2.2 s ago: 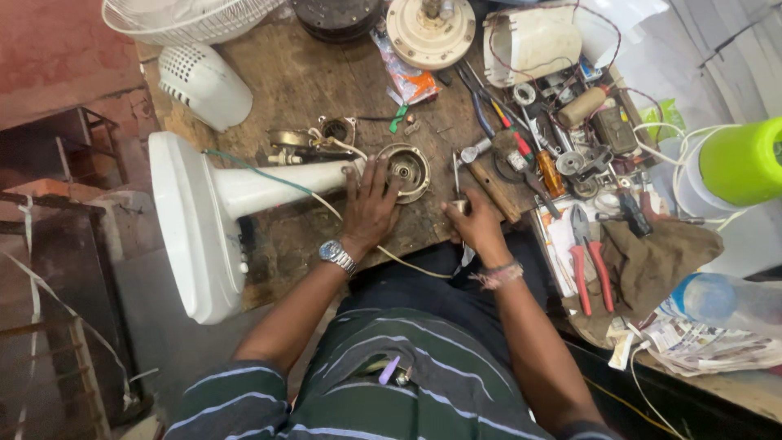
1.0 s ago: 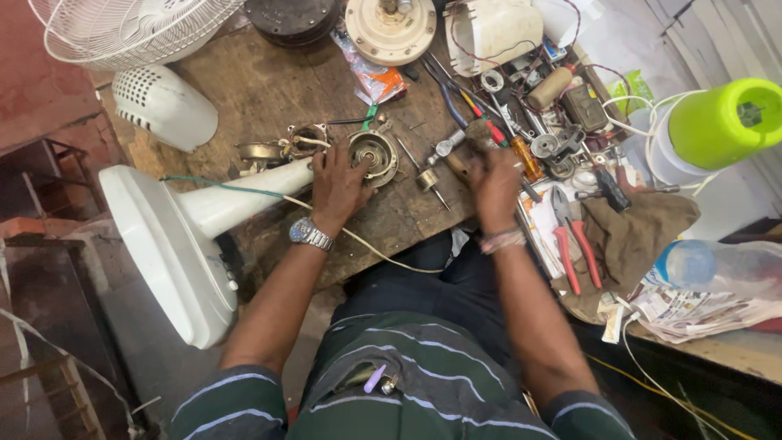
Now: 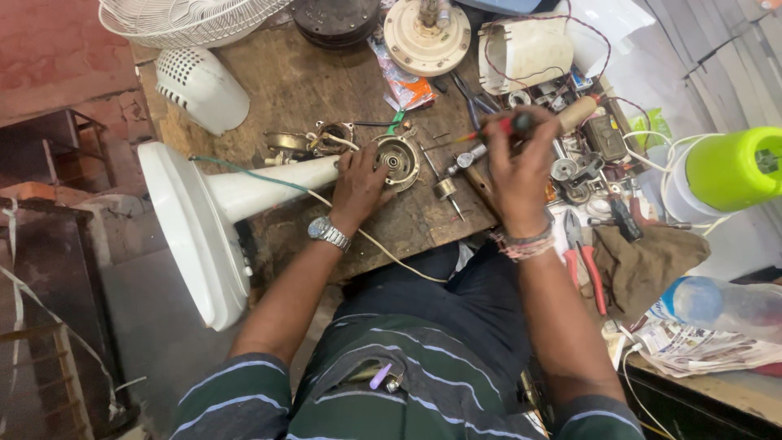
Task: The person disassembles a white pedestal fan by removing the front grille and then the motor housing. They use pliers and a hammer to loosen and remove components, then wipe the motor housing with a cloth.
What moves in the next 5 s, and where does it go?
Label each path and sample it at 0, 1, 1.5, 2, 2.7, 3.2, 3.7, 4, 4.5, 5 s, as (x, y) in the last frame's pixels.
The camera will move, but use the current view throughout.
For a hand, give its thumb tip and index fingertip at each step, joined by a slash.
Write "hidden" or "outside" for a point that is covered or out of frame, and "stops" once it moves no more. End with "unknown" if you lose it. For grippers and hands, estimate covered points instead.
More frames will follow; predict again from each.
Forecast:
red and green handled screwdriver: (507, 126) (386, 172) (529, 137) (486, 145) stops
small dark paintbrush: (521, 165) (521, 165) (521, 165) (521, 165) (519, 172) (395, 157) (386, 139) (396, 141) (382, 149) (385, 157)
left hand: (391, 194)/(385, 169) (390, 187)/(382, 162) (392, 192)/(383, 160) (369, 189)/(356, 154) (386, 188)/(373, 148) (385, 184)/(372, 147) (387, 181)/(372, 152) (387, 181)/(372, 150) (385, 181)/(372, 150) (387, 181)/(375, 145)
right hand: (495, 124)/(516, 111) (377, 181)/(378, 158) (524, 136)/(542, 129) (523, 193)/(535, 175) (538, 196)/(545, 192) (417, 161)/(423, 162) (414, 144)/(419, 145) (423, 145)/(435, 139) (409, 141)/(415, 141) (408, 150)/(415, 143)

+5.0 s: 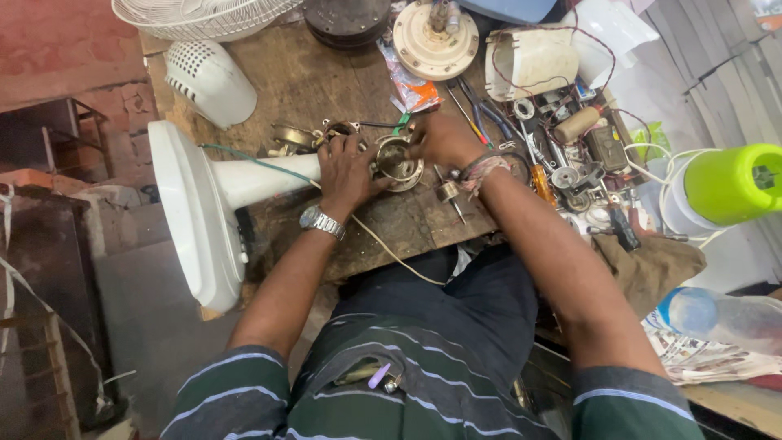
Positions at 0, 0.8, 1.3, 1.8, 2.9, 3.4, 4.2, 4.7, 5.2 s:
metal motor rotor with shaft: (447, 191) (447, 191) (447, 191) (447, 191) (447, 191) (448, 191) (410, 154) (397, 165) (385, 186)
small dark paintbrush: (398, 153) (450, 98) (486, 115) (455, 152) (499, 126) (502, 145) (517, 137) (471, 150) (469, 136)
left hand: (391, 182)/(380, 145) (390, 180)/(358, 124) (390, 182)/(361, 125) (390, 182)/(360, 125) (386, 183)/(362, 126) (462, 208)/(432, 191) (404, 150)/(406, 141) (373, 156)/(383, 156) (364, 182)/(378, 183)
right hand: (413, 152)/(420, 146) (453, 153)/(456, 146) (470, 154)/(475, 152) (454, 155)/(458, 146) (505, 147)/(509, 132) (510, 169)/(516, 152) (495, 152)/(501, 142) (485, 173)/(502, 147) (611, 279)/(649, 259)

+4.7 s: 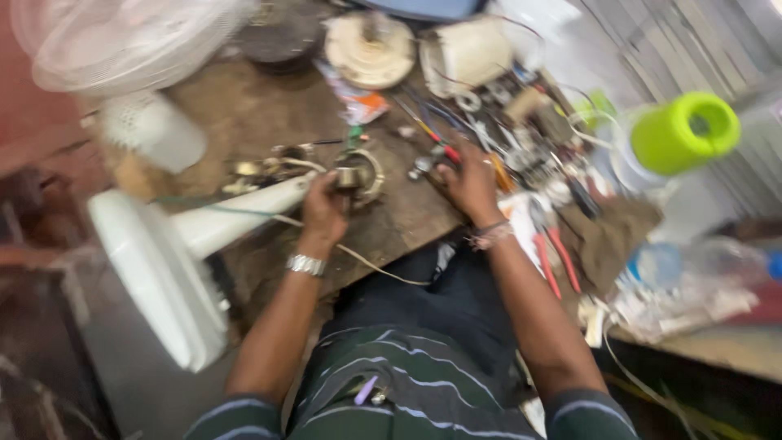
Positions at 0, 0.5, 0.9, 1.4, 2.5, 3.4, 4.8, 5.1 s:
metal motor rotor with shaft: (347, 178) (340, 205) (341, 203) (344, 206) hidden (368, 186) (321, 123) (336, 139)
small dark paintbrush: (424, 149) (417, 135) stops
brown cloth rag: (608, 235) (607, 229) (627, 226) (704, 207) (368, 139) (436, 83) (407, 174) (394, 138)
left hand: (331, 172)/(341, 170) (327, 200)/(342, 197) (331, 198)/(343, 190) (333, 202)/(345, 196) (366, 172)/(362, 161) (352, 170)/(367, 176) (307, 125)/(315, 112) (318, 134)/(335, 121)
right hand: (443, 168)/(454, 141) (583, 247)/(614, 221) (664, 258)/(662, 239) (714, 280)/(722, 247) (383, 155)/(372, 143) (458, 82)/(443, 71) (425, 168)/(419, 151) (409, 171)/(410, 137)

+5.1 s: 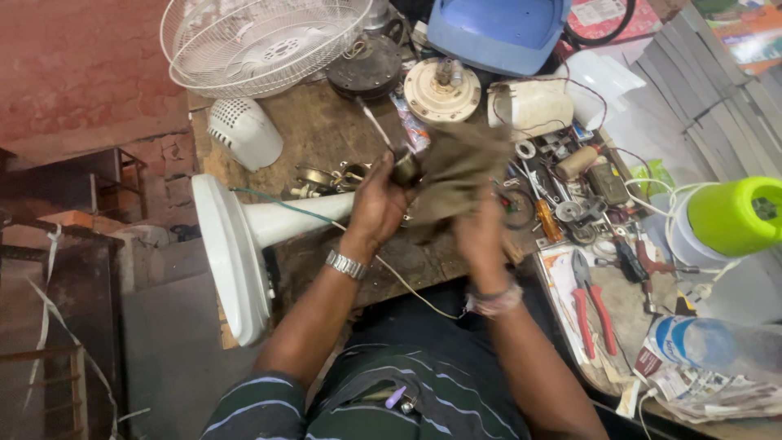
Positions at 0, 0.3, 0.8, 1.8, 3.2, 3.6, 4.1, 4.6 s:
metal motor rotor with shaft: (403, 167) (372, 173) (403, 199) (386, 187) (374, 216) (376, 220) (376, 213) (382, 207)
brown cloth rag: (455, 175) (416, 181) (444, 161) (685, 290) (664, 294) stops
left hand: (388, 160)/(404, 151) (381, 184)/(401, 171) (389, 184)/(407, 176) (400, 199)/(398, 173) (371, 205)/(379, 199) (375, 215)/(380, 208) (365, 198)/(382, 199) (373, 199)/(381, 196)
right hand: (463, 207)/(470, 176) (412, 204)/(416, 177) (455, 196)/(456, 170) (586, 287)/(613, 262) (430, 233)/(441, 226) (419, 205)/(423, 206) (405, 216)/(422, 211) (435, 236)/(446, 226)

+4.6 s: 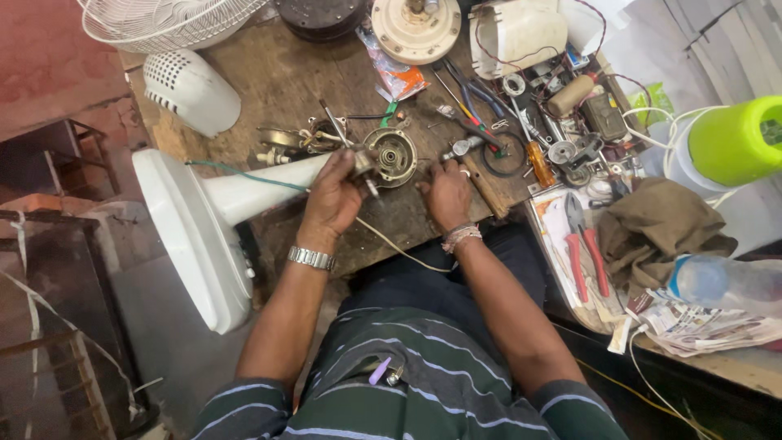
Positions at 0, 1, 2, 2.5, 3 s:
metal motor rotor with shaft: (359, 161) (375, 152) (377, 151) (395, 152) (390, 152)
left hand: (348, 154)/(357, 150) (382, 145)/(382, 137) (387, 143)/(387, 138) (395, 139)/(395, 134) (393, 142)/(395, 137)
right hand: (420, 186)/(431, 174) (397, 173)/(398, 134) (405, 174)/(400, 138) (421, 172)/(409, 141) (409, 164)/(407, 134)

